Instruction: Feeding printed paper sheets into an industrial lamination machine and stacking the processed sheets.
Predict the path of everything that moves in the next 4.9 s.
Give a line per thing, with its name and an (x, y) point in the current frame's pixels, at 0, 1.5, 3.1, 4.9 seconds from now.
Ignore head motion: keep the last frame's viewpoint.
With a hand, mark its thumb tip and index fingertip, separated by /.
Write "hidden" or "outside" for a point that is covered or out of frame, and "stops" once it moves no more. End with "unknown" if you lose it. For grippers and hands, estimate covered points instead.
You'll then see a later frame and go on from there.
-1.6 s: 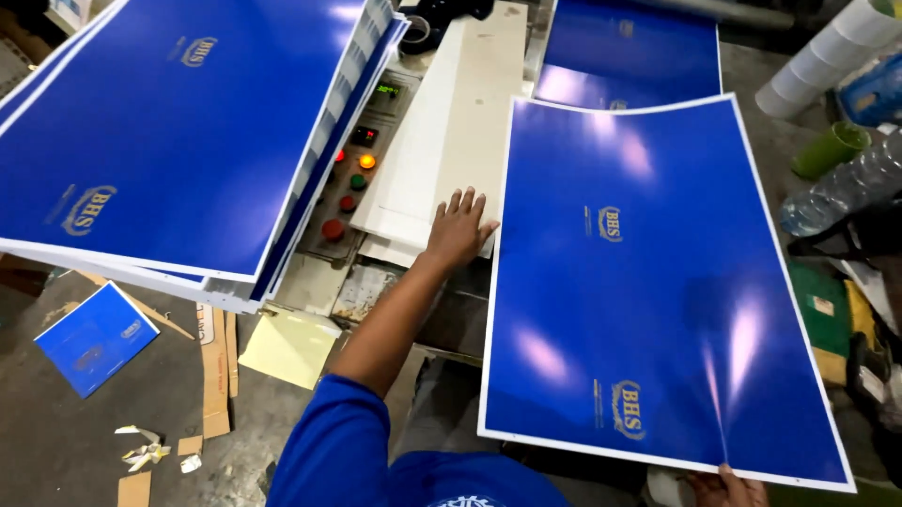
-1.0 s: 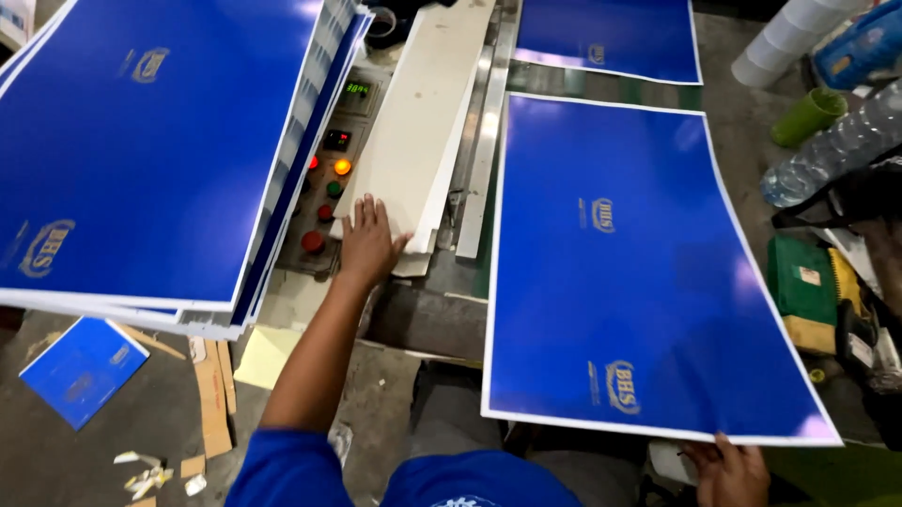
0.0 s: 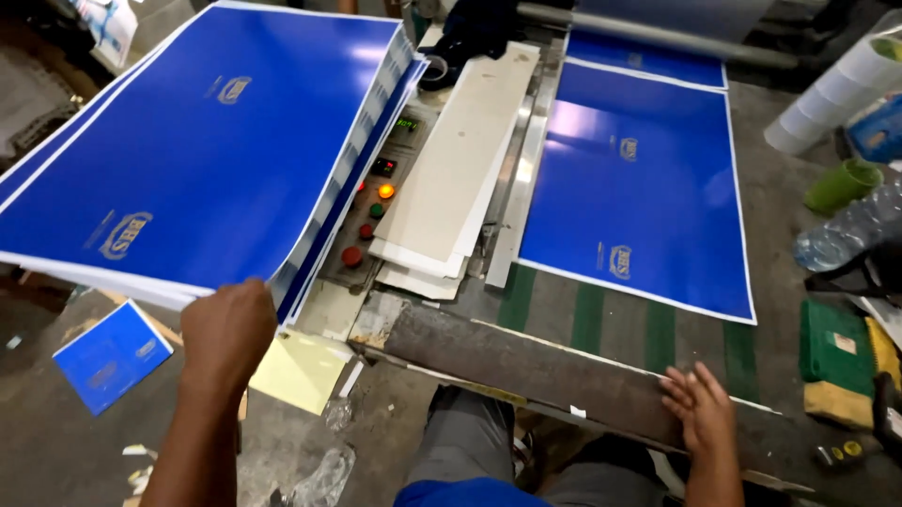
blue printed sheet: (209, 141) (568, 341) (775, 66) (775, 66)
blue printed sheet: hidden (261, 174) (273, 235) (667, 342)
blue printed sheet: hidden hidden (77, 166) (231, 184)
left hand: (261, 295)/(252, 309) (473, 332)/(465, 306) (473, 337)/(472, 337) (312, 292)/(294, 314)
right hand: (691, 375)/(696, 362) (630, 437)/(631, 423) (587, 377)/(585, 359) outside

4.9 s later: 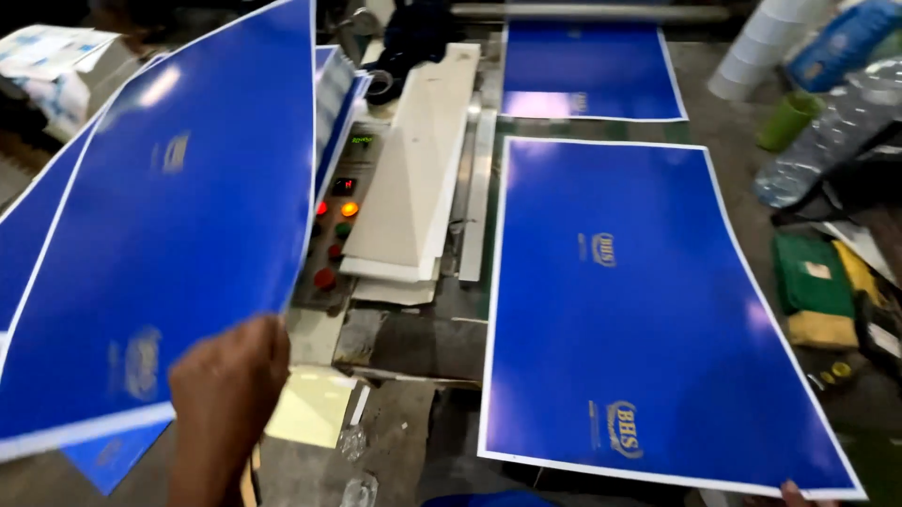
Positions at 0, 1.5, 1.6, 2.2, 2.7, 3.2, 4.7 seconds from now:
blue printed sheet: (634, 303) (639, 124) stops
blue printed sheet: (176, 232) (467, 305) (488, 301) (642, 342) (657, 353) (607, 270) (622, 19)
blue printed sheet: hidden (129, 201) (129, 201) (150, 208) (153, 194) (156, 183) (162, 202)
left hand: (280, 322)/(266, 347) (396, 316)/(401, 299) (293, 322)/(288, 292) (204, 329)/(190, 336) unknown
right hand: (797, 480)/(790, 458) (594, 393)/(596, 374) (616, 399)/(614, 380) (759, 453)/(768, 433) (765, 475)/(773, 456) (708, 421)/(707, 411) (603, 269)/(594, 267)

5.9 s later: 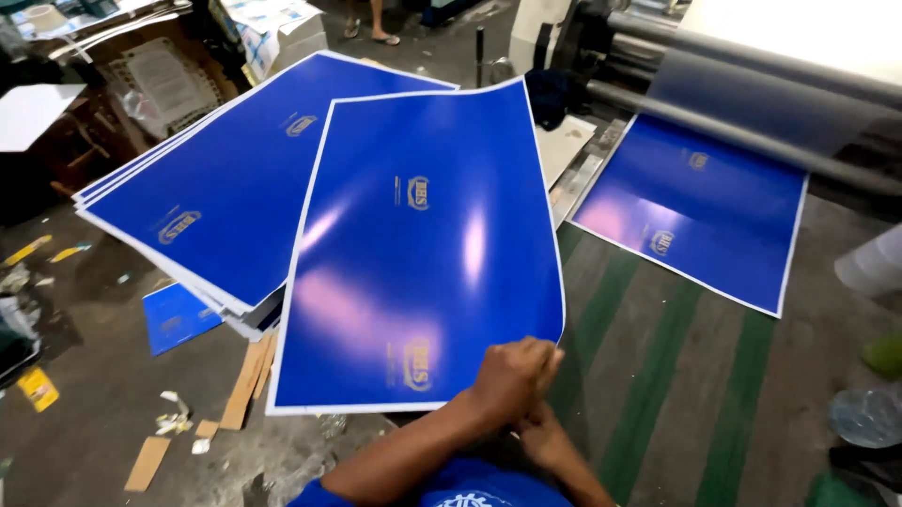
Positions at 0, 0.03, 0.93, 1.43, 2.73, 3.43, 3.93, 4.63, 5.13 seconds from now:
blue printed sheet: (420, 246) (423, 252) (643, 347) (673, 335) (602, 149) (602, 149) (602, 149) hidden hidden
blue printed sheet: (225, 176) (225, 176) (305, 156) (313, 154) (278, 147) (419, 213) (627, 276) (673, 302) (692, 245)
blue printed sheet: hidden hidden hidden hidden (354, 147) (354, 147) (354, 147) (354, 147) (330, 160)
left hand: (558, 355)/(544, 359) (560, 360)/(545, 364) (272, 317)/(241, 310) (256, 287)/(238, 290) (247, 241)/(248, 245) (536, 380)/(545, 350) (500, 359)/(519, 325) (403, 285)/(390, 268) (333, 286)/(337, 280)
right hand: (507, 415)/(505, 393) (510, 414)/(507, 394) outside outside/(698, 501) (521, 324)/(491, 300) (553, 411)/(544, 406) (687, 497)/(686, 490) outside (729, 387)/(731, 377)

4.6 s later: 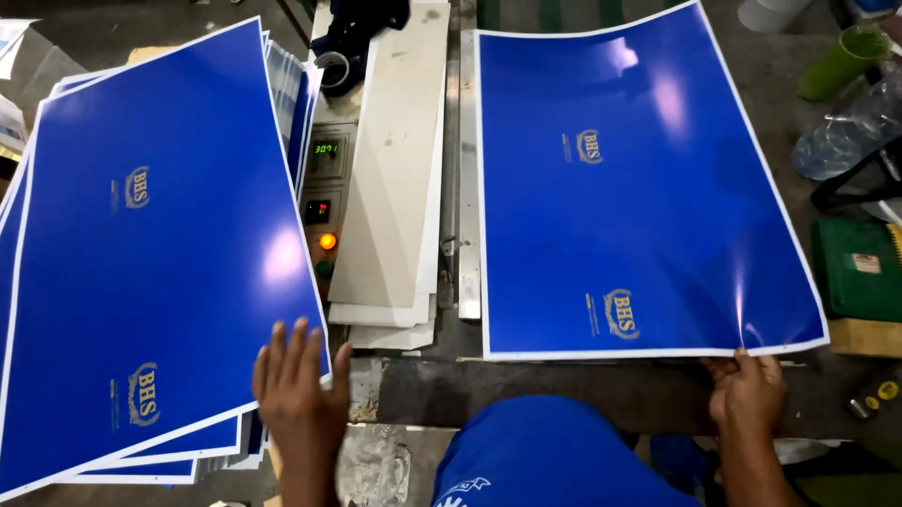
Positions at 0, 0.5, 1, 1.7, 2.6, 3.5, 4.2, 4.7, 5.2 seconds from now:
blue printed sheet: (631, 190) (616, 100) (590, 60) (590, 60) (590, 60) hidden hidden hidden hidden
blue printed sheet: (162, 261) (153, 264) (160, 275) (433, 274) (624, 247) (605, 105) stops
blue printed sheet: hidden hidden outside outside (97, 310) (154, 371) (404, 231) hidden hidden
blue printed sheet: hidden hidden hidden hidden (210, 358) (349, 197) (186, 336) (210, 294) (190, 299)
left hand: (346, 342)/(320, 329) (275, 373)/(275, 363) (317, 336)/(311, 335) (406, 333)/(413, 328) (163, 438)/(164, 458) (392, 334)/(383, 325) (539, 357)/(529, 315) (365, 359)/(357, 329) (323, 350)/(317, 341)
right hand: (739, 347)/(740, 331) (697, 211)/(695, 199) (617, 256)/(611, 247) (624, 320)/(626, 318) (755, 371)/(756, 363) (644, 270)/(655, 258) (612, 314)/(604, 305) unknown

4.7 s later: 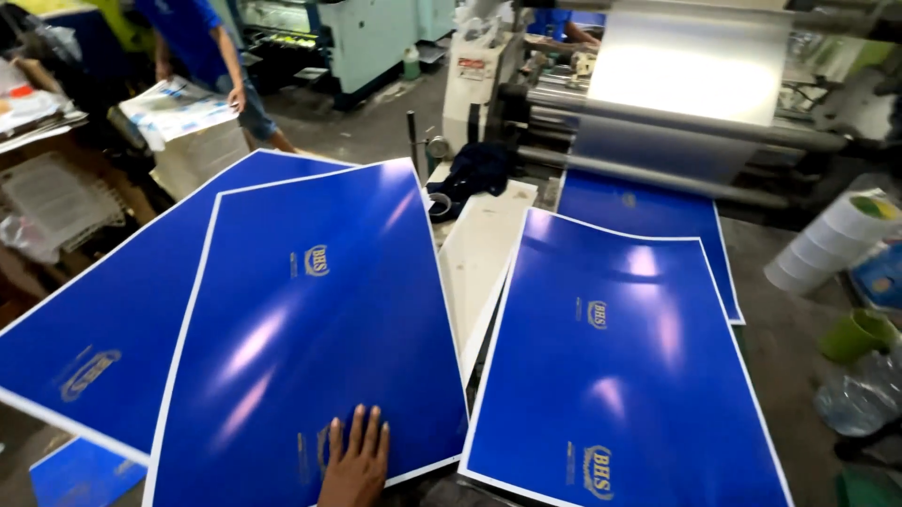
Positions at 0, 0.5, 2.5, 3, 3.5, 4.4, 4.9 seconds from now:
blue printed sheet: (310, 331) (345, 311) hidden hidden (706, 438) (665, 364) (663, 225)
blue printed sheet: (106, 324) (106, 324) (106, 324) (215, 314) (314, 304) (383, 342) (374, 344)
blue printed sheet: hidden hidden hidden hidden hidden (487, 373) (497, 455)
left hand: (381, 455)/(386, 420) (384, 406)/(381, 397) unknown

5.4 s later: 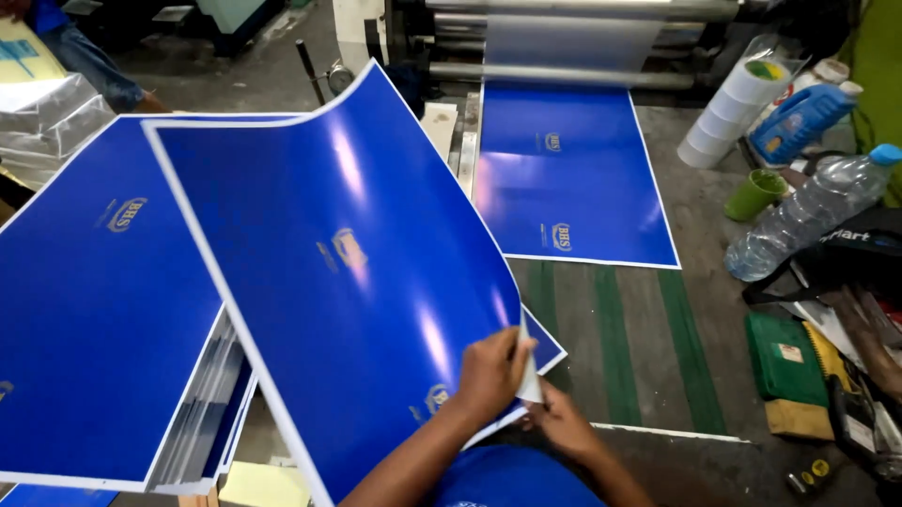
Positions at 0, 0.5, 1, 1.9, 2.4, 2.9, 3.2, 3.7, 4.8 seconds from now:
blue printed sheet: (359, 275) (489, 270) (592, 285) (637, 287) (662, 220) (686, 144) stops
blue printed sheet: (540, 345) (338, 303) (382, 298) (384, 327) (353, 303) (311, 271) (496, 192) (428, 287) (576, 291)
left hand: (526, 341)/(518, 336) (457, 403)/(452, 376) (466, 456)/(450, 384) (370, 487)/(373, 440) unknown
right hand: (526, 406)/(520, 380) (619, 401)/(617, 398) (728, 413)/(728, 408) (736, 417)/(736, 404) (660, 337)/(660, 329) (617, 279)/(613, 277) (584, 335)/(577, 321) (546, 374)/(538, 367) (663, 434)/(666, 428)

